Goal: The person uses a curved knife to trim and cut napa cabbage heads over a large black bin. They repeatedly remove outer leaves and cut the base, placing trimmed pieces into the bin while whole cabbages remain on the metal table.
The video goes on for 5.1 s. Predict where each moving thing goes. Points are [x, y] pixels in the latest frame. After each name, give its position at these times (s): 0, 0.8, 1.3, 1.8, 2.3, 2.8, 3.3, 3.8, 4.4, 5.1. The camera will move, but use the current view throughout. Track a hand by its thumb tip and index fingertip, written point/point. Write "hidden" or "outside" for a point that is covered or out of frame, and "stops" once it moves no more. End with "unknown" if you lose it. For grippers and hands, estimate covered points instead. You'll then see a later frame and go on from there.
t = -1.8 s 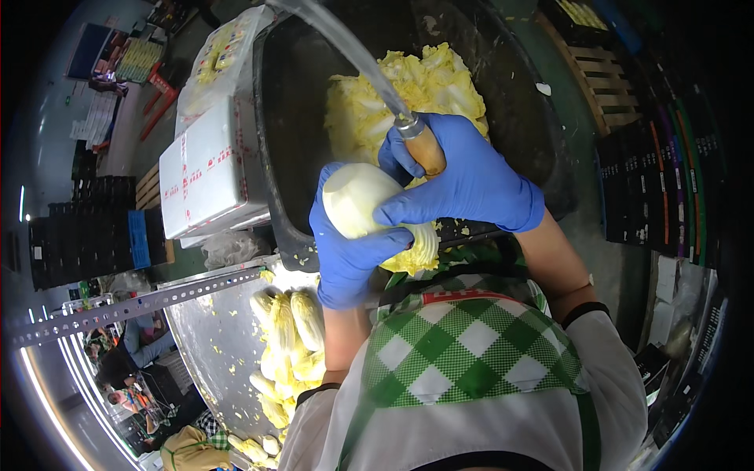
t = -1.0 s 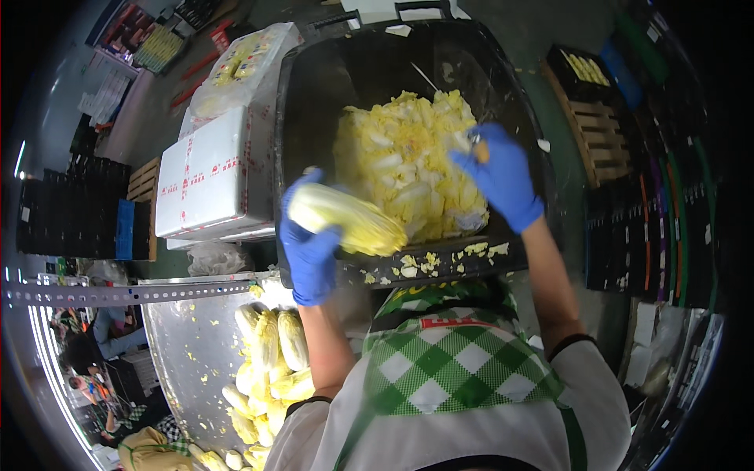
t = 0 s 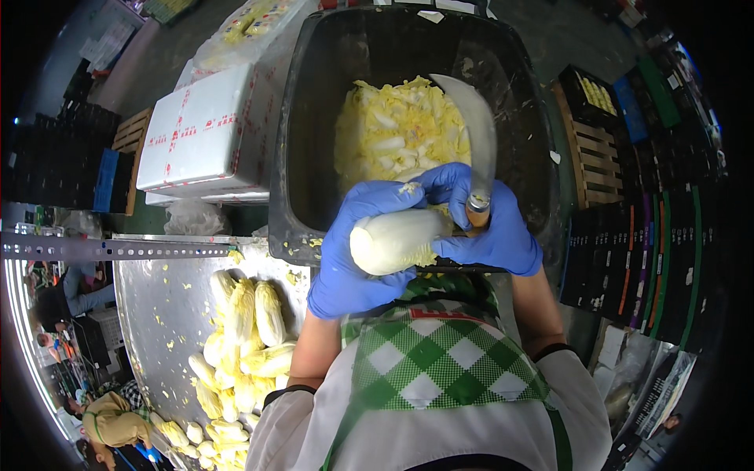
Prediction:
curved knife with wooden handle: [481, 153] [520, 165] [485, 201] [442, 227] [503, 90] [425, 203] [485, 124] [454, 200] [458, 176] [281, 293]
napa cabbage head: [398, 239] [387, 217] [407, 237] [409, 232] [385, 233] [409, 242] [404, 243] [414, 221] [442, 258] [262, 352]
left hand: [420, 266]/[400, 191] [374, 220]/[375, 159] [440, 280]/[422, 191] [439, 267]/[423, 184] [400, 242]/[396, 184] [422, 256]/[422, 202] [354, 204]/[438, 197] [455, 257]/[421, 191] [470, 272]/[449, 230] [217, 351]/[245, 294]
right hand: [434, 242]/[431, 195] [435, 247]/[452, 216] [436, 238]/[463, 227] [434, 236]/[453, 223] [501, 138]/[502, 120] [441, 230]/[443, 193] [480, 166]/[486, 160] [466, 207]/[485, 205] [489, 182]/[505, 179] [298, 358]/[297, 337]

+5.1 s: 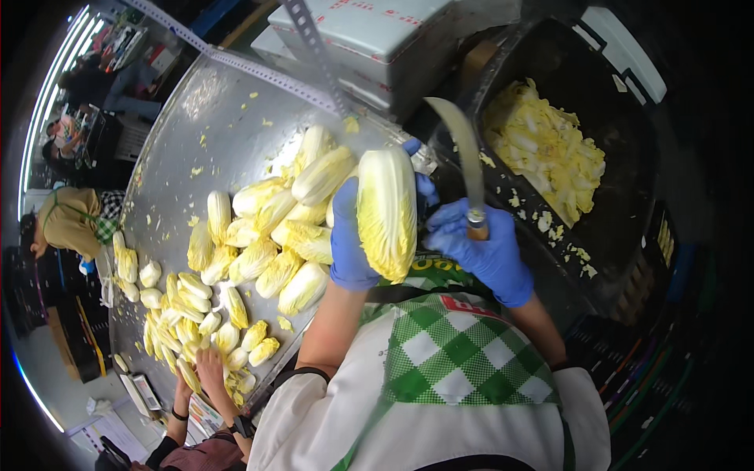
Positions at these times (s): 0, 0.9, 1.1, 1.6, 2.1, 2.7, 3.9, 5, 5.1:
curved knife with wooden handle: [469, 167] [405, 186] [542, 147] [369, 257] [527, 135] [545, 216] [611, 242] [595, 230] [594, 234]
napa cabbage head: [386, 213] [376, 227] [379, 260] [336, 274] [330, 307] hidden hidden hidden hidden
napa cabbage head: [200, 246] [200, 246] [200, 246] [200, 246] [200, 246] [200, 246] [519, 223] [566, 209] [565, 215]
left hand: [344, 173]/[404, 146] [403, 255]/[382, 158] [389, 291]/[416, 220] [294, 289]/[365, 270] [310, 314]/[352, 282] [195, 248]/[180, 241] [564, 213]/[557, 164] [597, 257]/[606, 215] [593, 261]/[609, 219]
right hand: [434, 242]/[435, 223] [422, 217]/[424, 202] [538, 150]/[533, 133] [409, 231]/[436, 231] [518, 136]/[509, 145] [554, 188]/[549, 201] [604, 242]/[606, 249] [606, 260]/[616, 260] [605, 262]/[616, 260]

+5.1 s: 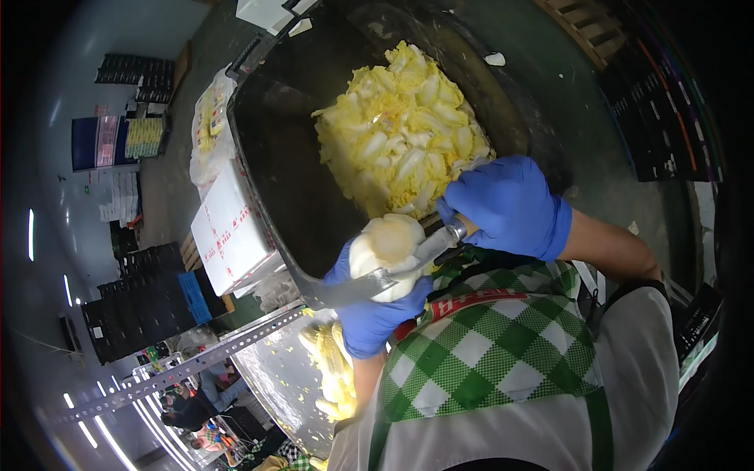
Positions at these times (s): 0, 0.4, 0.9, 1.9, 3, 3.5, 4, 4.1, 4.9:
curved knife with wooden handle: [389, 272] [391, 257] [398, 197] [439, 48] [440, 72] [482, 68] [426, 101] [416, 106] [353, 145]
napa cabbage head: [386, 254] [379, 254] [375, 233] [363, 221] [385, 178] [395, 176] [373, 205] [366, 209] [353, 207]
left hand: [429, 270]/[386, 228] [421, 264]/[368, 222] [414, 250]/[363, 212] [321, 237]/[303, 203] [406, 209]/[332, 174] [367, 220]/[301, 183] [420, 222]/[339, 181] [405, 220]/[338, 186] [360, 220]/[303, 195]
right hand: [455, 225]/[457, 210] [451, 212]/[454, 198] [442, 177]/[441, 172] [390, 170]/[424, 155] [398, 200]/[400, 159] [403, 207]/[435, 180] [403, 210]/[411, 178] [402, 207]/[415, 181] [382, 230]/[399, 194]

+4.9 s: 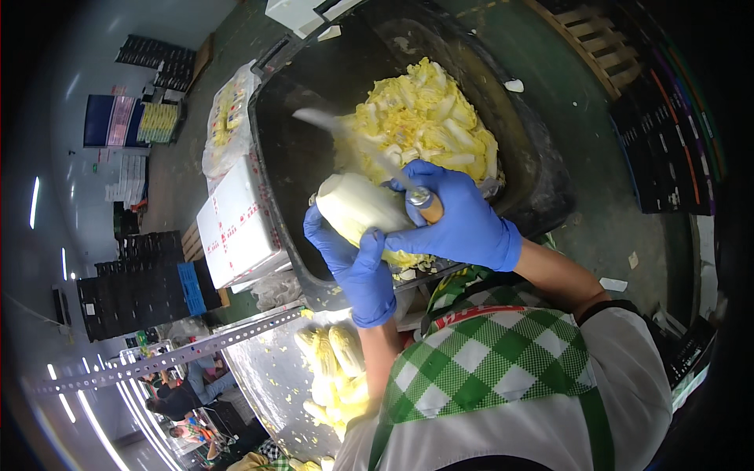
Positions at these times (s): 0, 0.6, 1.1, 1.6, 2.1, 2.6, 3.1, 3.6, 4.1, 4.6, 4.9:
curved knife with wooden handle: [375, 155] [413, 117] [406, 139] [481, 71] [414, 121] [405, 132] [427, 162] [386, 109] [304, 216] [306, 283] [326, 287]
napa cabbage head: [368, 214] [373, 217] [392, 180] [357, 232] [339, 243] [338, 277] [344, 299] [328, 338] [328, 380] hidden hidden
left hand: [375, 227]/[321, 197] [330, 237]/[333, 196] [347, 202]/[316, 177] [373, 241]/[325, 195] [337, 246]/[302, 205] [344, 294]/[305, 231] [357, 321]/[316, 271] [338, 339]/[292, 317] [341, 385]/[312, 375] [364, 428]/[367, 436] [348, 427]/[356, 432]
right hand: [394, 238]/[414, 206] [401, 226]/[421, 205] [396, 212]/[412, 180] [432, 153]/[444, 145] [403, 220]/[414, 201] [408, 219]/[412, 179] [387, 270]/[414, 246] [394, 224]/[418, 191] [346, 253]/[355, 248] [333, 305]/[331, 301] [347, 311]/[352, 297]

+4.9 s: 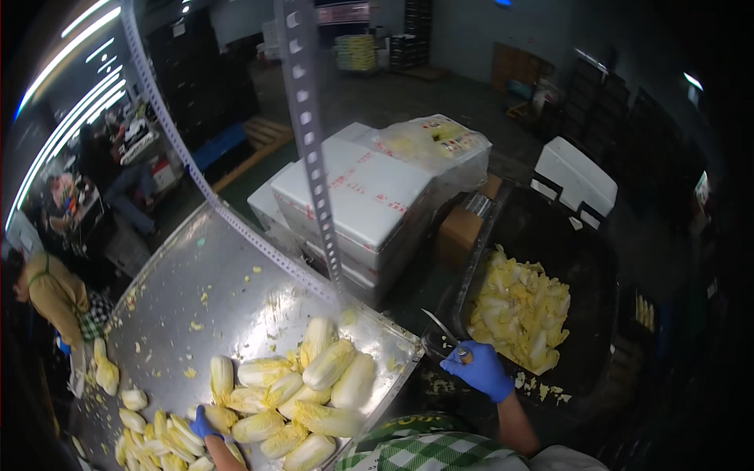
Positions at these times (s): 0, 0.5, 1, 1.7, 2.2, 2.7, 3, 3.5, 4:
curved knife with wooden handle: [448, 334] [483, 345] [513, 373] [525, 354] [576, 317] [585, 315] [584, 317] [575, 313] [605, 307]
napa cabbage head: [219, 418] [384, 359] [544, 346] [580, 343] [586, 331] [582, 332] [574, 336] [552, 342] [537, 331]
left hand: [197, 404]/[192, 411] [287, 373]/[299, 328] [505, 383]/[505, 346] [518, 386]/[528, 341] [536, 371]/[542, 320] [563, 340]/[549, 310] [557, 316]/[548, 302] [543, 324]/[536, 307] [531, 303]/[526, 295]
right hand: [444, 366]/[454, 360] [491, 363]/[505, 360] [546, 368]/[556, 373] [552, 362]/[564, 360] [573, 335]/[577, 341] [557, 357]/[566, 336] [552, 358]/[562, 343] [551, 355]/[549, 342] [584, 329]/[574, 321]

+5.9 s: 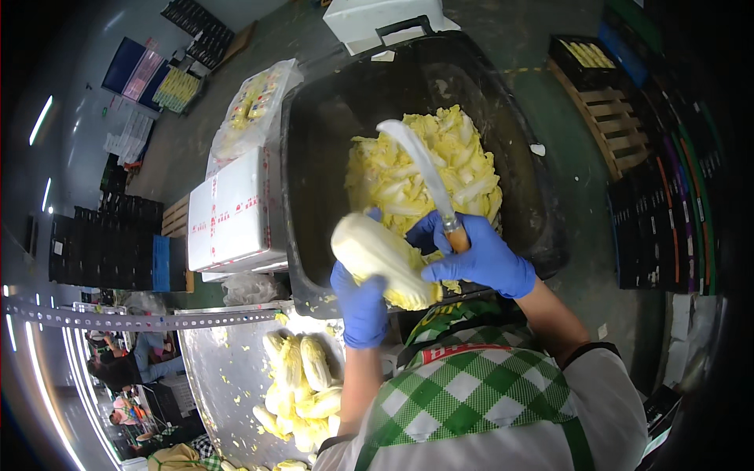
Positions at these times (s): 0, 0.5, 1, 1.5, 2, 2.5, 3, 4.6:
curved knife with wooden handle: [431, 179] [392, 299] [405, 304] [464, 166] [434, 166] [502, 134] [509, 135] [432, 163]
napa cabbage head: [384, 261] [395, 271] [410, 277] [405, 291] [406, 235] [448, 204] [443, 215] [396, 243]
left hand: [379, 273]/[354, 214] [434, 285]/[391, 237] [440, 293]/[409, 251] [436, 302]/[403, 253] [406, 252]/[372, 219] [393, 236]/[391, 213] [453, 227]/[424, 180] [397, 251]/[387, 191]
right hand: [421, 279]/[427, 246] [444, 250]/[470, 250] [466, 254]/[474, 251] [482, 184]/[495, 175] [422, 275]/[429, 233] [456, 221]/[453, 188] [457, 206]/[467, 191] [431, 260]/[434, 227]

